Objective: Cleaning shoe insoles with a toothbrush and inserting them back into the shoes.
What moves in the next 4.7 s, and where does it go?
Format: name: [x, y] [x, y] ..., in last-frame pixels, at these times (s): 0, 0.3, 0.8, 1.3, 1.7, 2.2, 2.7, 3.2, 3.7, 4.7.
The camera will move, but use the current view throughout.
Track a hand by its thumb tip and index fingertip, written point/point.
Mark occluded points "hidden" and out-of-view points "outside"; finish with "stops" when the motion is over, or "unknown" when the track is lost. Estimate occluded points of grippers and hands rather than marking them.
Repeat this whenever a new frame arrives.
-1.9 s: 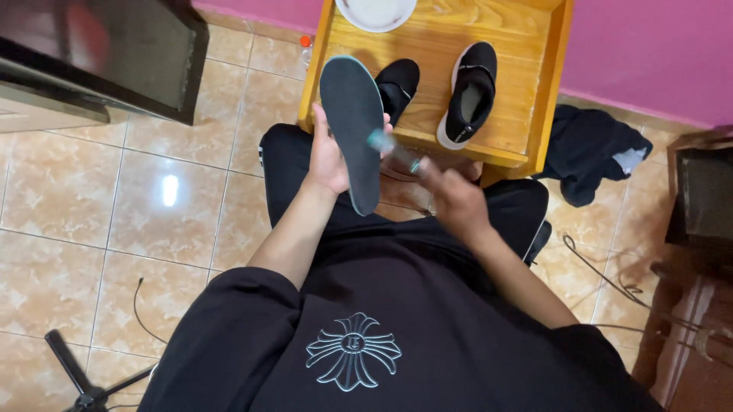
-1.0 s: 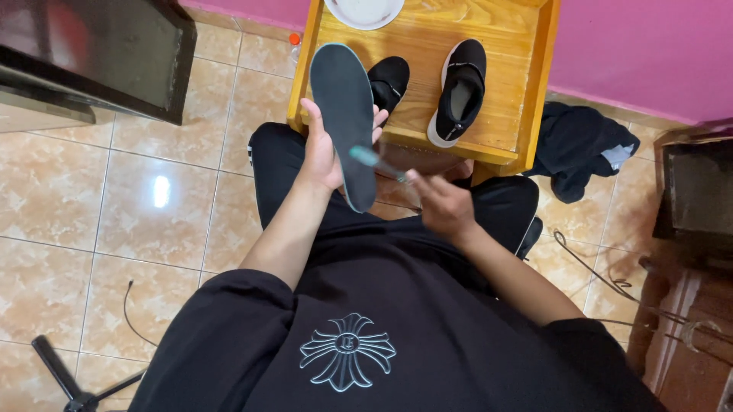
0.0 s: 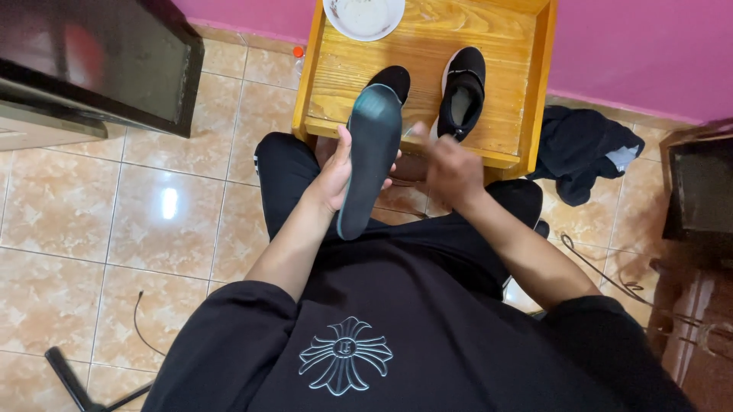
black insole with teal underside: [371, 158] [370, 152] [367, 144] [360, 133] [332, 109] [321, 111] [356, 137] [372, 152] [377, 157] [361, 146]
teal toothbrush: [407, 126] [426, 114] [435, 118] [419, 143] [387, 185] [392, 187] [386, 166] [401, 146] [417, 115] [402, 191]
left hand: [342, 123]/[388, 140] [344, 118]/[388, 134] [336, 113]/[386, 122] [325, 105]/[375, 114] [290, 95]/[349, 85] [276, 95]/[331, 84] [314, 108]/[373, 107] [335, 117]/[386, 124] [346, 125]/[396, 133] [321, 113]/[377, 119]
right hand: [437, 151]/[413, 128] [446, 149]/[436, 123] [455, 155]/[444, 131] [450, 175]/[434, 151] [424, 199]/[403, 186] [425, 204]/[406, 188] [426, 176]/[403, 162] [427, 172]/[419, 146] [445, 150]/[427, 123] [441, 200]/[418, 188]

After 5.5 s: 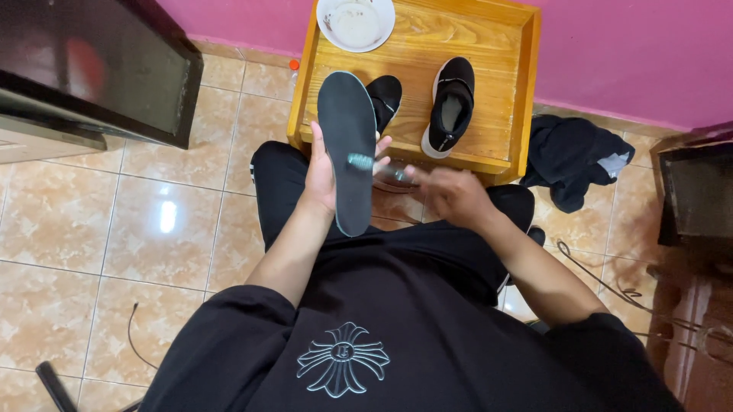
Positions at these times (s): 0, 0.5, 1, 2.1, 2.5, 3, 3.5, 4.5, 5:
black insole with teal underside: [349, 151] [347, 147] [337, 129] [391, 178] [460, 177] [513, 193] [508, 187] [462, 219] [461, 210]
teal toothbrush: [394, 173] [393, 197] [388, 203] [484, 133] stops
black slip-on shoe with white sole: [450, 106] [450, 106] [450, 106] [450, 106] [450, 106] [455, 101] [457, 122] [448, 126] [448, 126]
left hand: [313, 121]/[362, 124] [306, 118]/[360, 122] [295, 105]/[351, 107] [380, 148]/[398, 149] [462, 159]/[455, 142] [443, 148]/[447, 129] [479, 171]/[481, 135] [447, 190]/[451, 175] [440, 170]/[440, 166]
right hand: [429, 186]/[410, 182] [425, 206]/[410, 207] [417, 208]/[399, 198] [468, 169]/[491, 135] [446, 198]/[482, 161] [513, 205]/[541, 181] [504, 204]/[523, 182] [454, 219]/[459, 202] [451, 205]/[456, 192]

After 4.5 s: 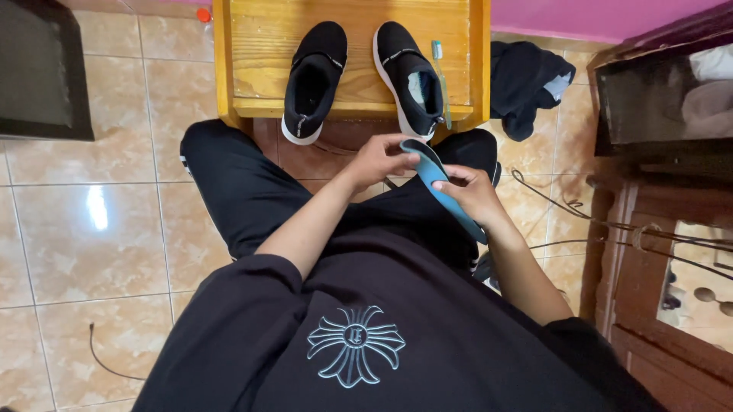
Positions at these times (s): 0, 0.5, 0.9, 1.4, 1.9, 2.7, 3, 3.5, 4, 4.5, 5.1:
black insole with teal underside: [441, 187] [438, 176] [453, 157] [431, 108] [422, 109] [422, 94] [421, 87] [415, 80] hidden hidden hidden
left hand: [423, 158]/[422, 139] [410, 135]/[408, 129] [399, 124]/[400, 115] [374, 136]/[378, 129] [415, 142]/[413, 97] [391, 112]/[400, 80] [390, 94]/[399, 49] [398, 99]/[402, 62] [390, 99]/[399, 61] [387, 97]/[398, 60] [371, 64]/[366, 12]
right hand: [432, 187]/[434, 167] [429, 175]/[431, 159] [445, 147]/[450, 133] [429, 102]/[435, 92] [421, 96]/[439, 85] [423, 116]/[447, 89] [432, 104]/[435, 84] [418, 91]/[413, 80] [431, 107]/[437, 79] [413, 98]/[430, 85] [416, 94]/[424, 86]

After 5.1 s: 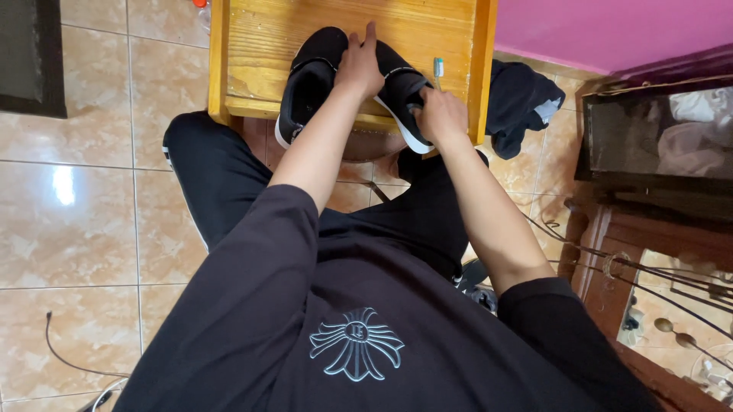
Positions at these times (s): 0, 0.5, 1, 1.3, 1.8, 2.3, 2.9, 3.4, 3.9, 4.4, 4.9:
left hand: [372, 75]/[372, 21] [367, 68]/[371, 55] [369, 73]/[369, 58] [370, 69]/[377, 49] [370, 72]/[379, 49] [373, 78]/[380, 67] [387, 91]/[419, 56] [384, 98]/[412, 67] [379, 104]/[410, 67] [389, 98]/[411, 66] [389, 103]/[412, 63]
right hand: [415, 110]/[424, 102] [408, 97]/[416, 106] [421, 91]/[427, 96] [413, 91]/[414, 94] [418, 97]/[423, 87] [422, 108]/[426, 101] [409, 113]/[416, 111] [425, 127]/[434, 112] [431, 108]/[421, 104] [416, 114]/[417, 109] [425, 113]/[417, 98]

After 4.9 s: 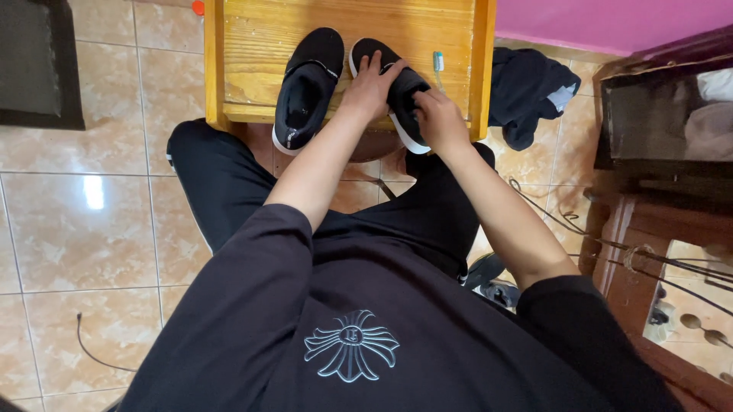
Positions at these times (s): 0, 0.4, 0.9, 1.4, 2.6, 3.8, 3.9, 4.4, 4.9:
black insole with teal underside: hidden hidden hidden hidden [431, 118] [416, 160] [406, 176] [420, 208] [421, 199]
black slip-on shoe with white sole: [396, 93] [396, 94] [395, 91] [398, 87] [409, 105] stops
left hand: [384, 103]/[406, 61] [374, 102]/[401, 61] [427, 122]/[429, 122] [440, 137]/[429, 116] [406, 109]/[421, 96] [387, 154]/[382, 109] [387, 150]/[377, 125] [399, 197]/[393, 165] [398, 153]/[395, 143]
right hand: [421, 111]/[413, 96] [415, 103]/[413, 94] [434, 109]/[431, 104] [434, 117]/[437, 95] [423, 141]/[440, 124] [457, 214]/[467, 207] [441, 230]/[469, 186] [417, 209]/[413, 194] [421, 218]/[418, 200]

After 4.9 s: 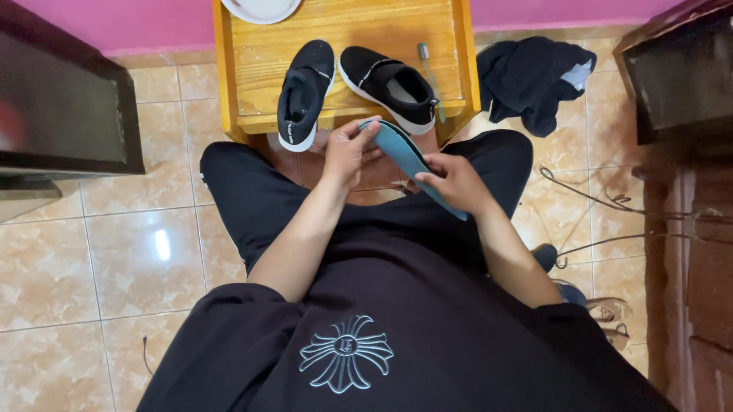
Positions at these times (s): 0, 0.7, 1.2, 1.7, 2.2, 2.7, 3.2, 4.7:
black insole with teal underside: [410, 162] [409, 158] [404, 168] [410, 188] [422, 153] [441, 96] [407, 87] hidden
left hand: [380, 122]/[379, 116] [381, 163]/[388, 142] [392, 170]/[394, 164] [383, 187]/[390, 178] [379, 143]/[386, 135] [366, 99]/[395, 37] [374, 97]/[397, 66] [378, 105]/[391, 55]
right hand: [411, 179]/[406, 162] [427, 162]/[416, 153] [408, 173]/[412, 171] [417, 203]/[404, 183] [432, 155]/[414, 147] [454, 98]/[459, 118] [438, 96]/[439, 99] [397, 85]/[398, 91]

